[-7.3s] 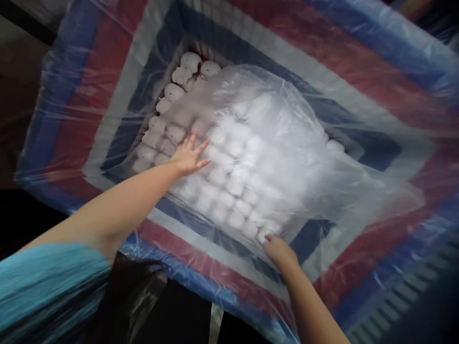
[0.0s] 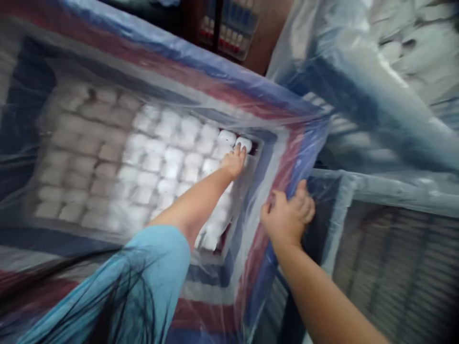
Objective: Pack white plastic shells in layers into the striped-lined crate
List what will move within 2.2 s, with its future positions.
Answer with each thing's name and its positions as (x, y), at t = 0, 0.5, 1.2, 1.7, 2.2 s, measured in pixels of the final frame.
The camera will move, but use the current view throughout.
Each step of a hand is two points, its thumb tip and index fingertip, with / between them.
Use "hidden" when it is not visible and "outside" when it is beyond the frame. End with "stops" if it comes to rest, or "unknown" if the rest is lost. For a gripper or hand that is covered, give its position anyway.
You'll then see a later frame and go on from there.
left hand: (237, 164)/(242, 152) (240, 155)/(248, 149) (245, 166)/(249, 158) (221, 240)/(223, 221) (222, 260)/(222, 247)

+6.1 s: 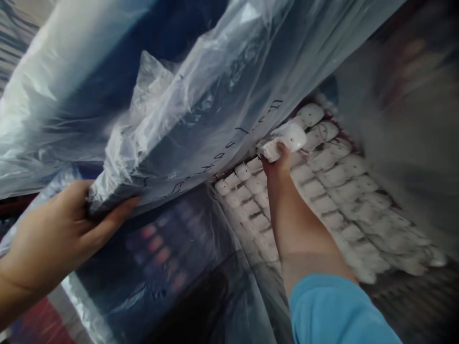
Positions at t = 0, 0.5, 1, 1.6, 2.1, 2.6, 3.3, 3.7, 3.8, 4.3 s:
bunch of white plastic shells with wires: (283, 141) (242, 269) outside outside outside outside outside outside outside outside

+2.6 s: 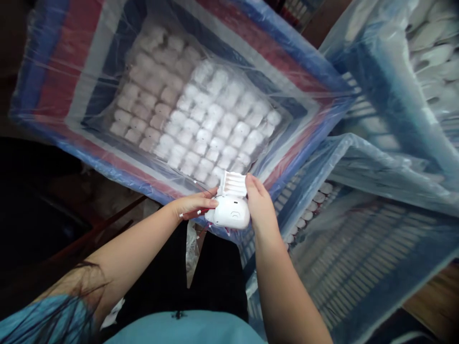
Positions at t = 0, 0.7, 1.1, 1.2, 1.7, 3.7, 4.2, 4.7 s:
bunch of white plastic shells with wires: (229, 203) (231, 204) (232, 204) (229, 203) (220, 197) (216, 178) stops
left hand: (219, 205)/(230, 191) (225, 214)/(223, 193) (226, 214)/(225, 195) (228, 212)/(228, 196) (213, 173)/(222, 181) (201, 172)/(199, 170) (202, 170)/(200, 169) unknown
right hand: (242, 177)/(238, 175) (233, 201)/(228, 196) (236, 208)/(229, 199) (236, 209)/(228, 199) (230, 209)/(219, 194) (232, 185)/(235, 183) (219, 173)/(223, 169) (227, 172)/(226, 169)

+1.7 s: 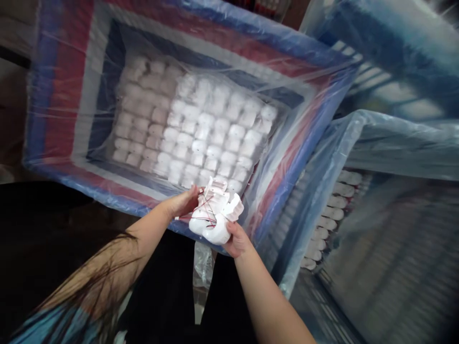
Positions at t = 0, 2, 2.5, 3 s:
bunch of white plastic shells with wires: (214, 212) (218, 188) stops
left hand: (200, 187)/(217, 193) (202, 184)/(200, 182) (203, 181)/(201, 181) unknown
right hand: (225, 225)/(215, 208) (237, 193)/(240, 190) (221, 183)/(224, 177) (228, 180)/(227, 177)

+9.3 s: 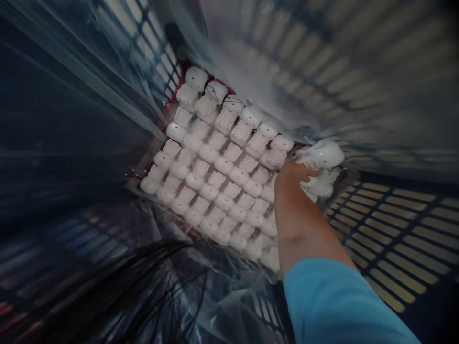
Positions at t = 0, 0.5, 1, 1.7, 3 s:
bunch of white plastic shells with wires: (319, 167) (322, 200) hidden outside outside
right hand: (287, 161)/(316, 174) (302, 209)/(312, 204) unknown

